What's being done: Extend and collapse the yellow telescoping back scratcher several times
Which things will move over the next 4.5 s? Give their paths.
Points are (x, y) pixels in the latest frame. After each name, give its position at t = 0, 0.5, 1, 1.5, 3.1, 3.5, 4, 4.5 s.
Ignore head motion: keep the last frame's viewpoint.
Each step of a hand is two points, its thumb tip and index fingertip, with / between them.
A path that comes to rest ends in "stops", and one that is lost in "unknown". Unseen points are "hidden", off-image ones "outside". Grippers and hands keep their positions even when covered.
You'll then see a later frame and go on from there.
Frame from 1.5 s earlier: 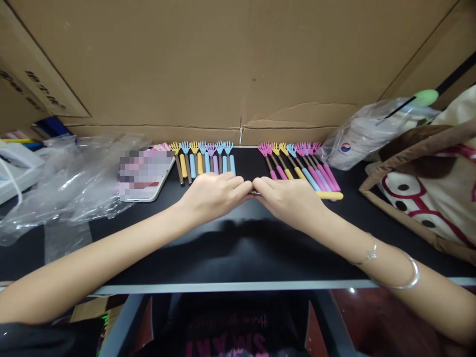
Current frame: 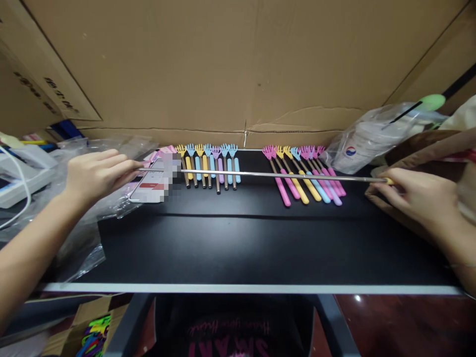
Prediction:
yellow telescoping back scratcher: (274, 176) (273, 179) (272, 191) (278, 174) (271, 176) (270, 172) (270, 180) (269, 194)
left hand: (140, 168)/(136, 168) (213, 180)/(207, 178) (245, 192)/(241, 189) (186, 174)/(174, 173) (123, 168)/(110, 172) (129, 164)/(127, 165) (193, 180)/(185, 181) (248, 194)/(235, 193)
right hand: (374, 185)/(382, 185) (304, 185)/(319, 185) (265, 193)/(280, 193) (347, 179)/(368, 183) (380, 184)/(397, 183) (376, 185)/(386, 185) (314, 183)/(326, 186) (269, 194)/(277, 196)

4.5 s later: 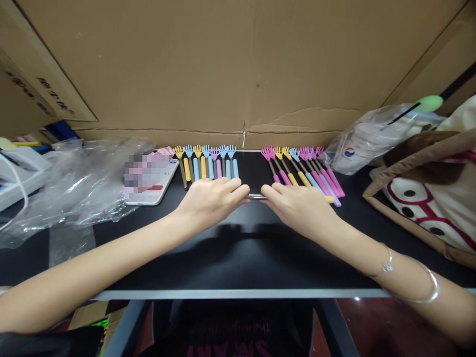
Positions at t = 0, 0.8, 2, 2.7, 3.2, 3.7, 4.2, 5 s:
yellow telescoping back scratcher: (268, 196) (269, 172) (266, 184) (270, 202) (270, 195) (272, 180) (271, 188) (264, 207)
left hand: (247, 196)/(234, 195) (132, 164)/(119, 168) (133, 178)/(120, 183) (247, 202)/(233, 202) (214, 193)/(200, 193) (144, 176)/(130, 175) (143, 186)/(134, 186) (242, 207)/(227, 207)
right hand: (268, 196)/(275, 198) (373, 181)/(381, 184) (361, 193)/(377, 193) (274, 200)/(277, 203) (303, 195)/(312, 199) (372, 190)/(384, 191) (364, 196)/(382, 194) (269, 205)/(271, 206)

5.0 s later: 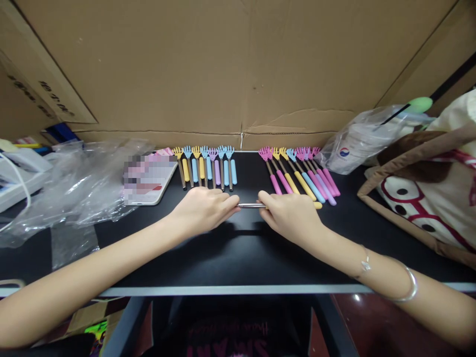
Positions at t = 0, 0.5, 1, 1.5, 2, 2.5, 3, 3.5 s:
yellow telescoping back scratcher: (261, 205) (259, 201) (260, 198) (260, 200) (262, 211) (264, 222) (277, 223) (273, 217)
left hand: (239, 205)/(225, 206) (232, 199)/(225, 198) (225, 197)/(224, 194) (228, 200)/(225, 197) (230, 210)/(227, 203) (231, 216)/(232, 212) (230, 209)/(230, 205) (231, 213)/(231, 214)
right hand: (266, 203)/(268, 205) (263, 202)/(267, 201) (268, 203)/(270, 197) (267, 205)/(270, 199) (270, 216)/(273, 211) (264, 230)/(263, 222) (280, 228)/(276, 228) (271, 214)/(269, 216)

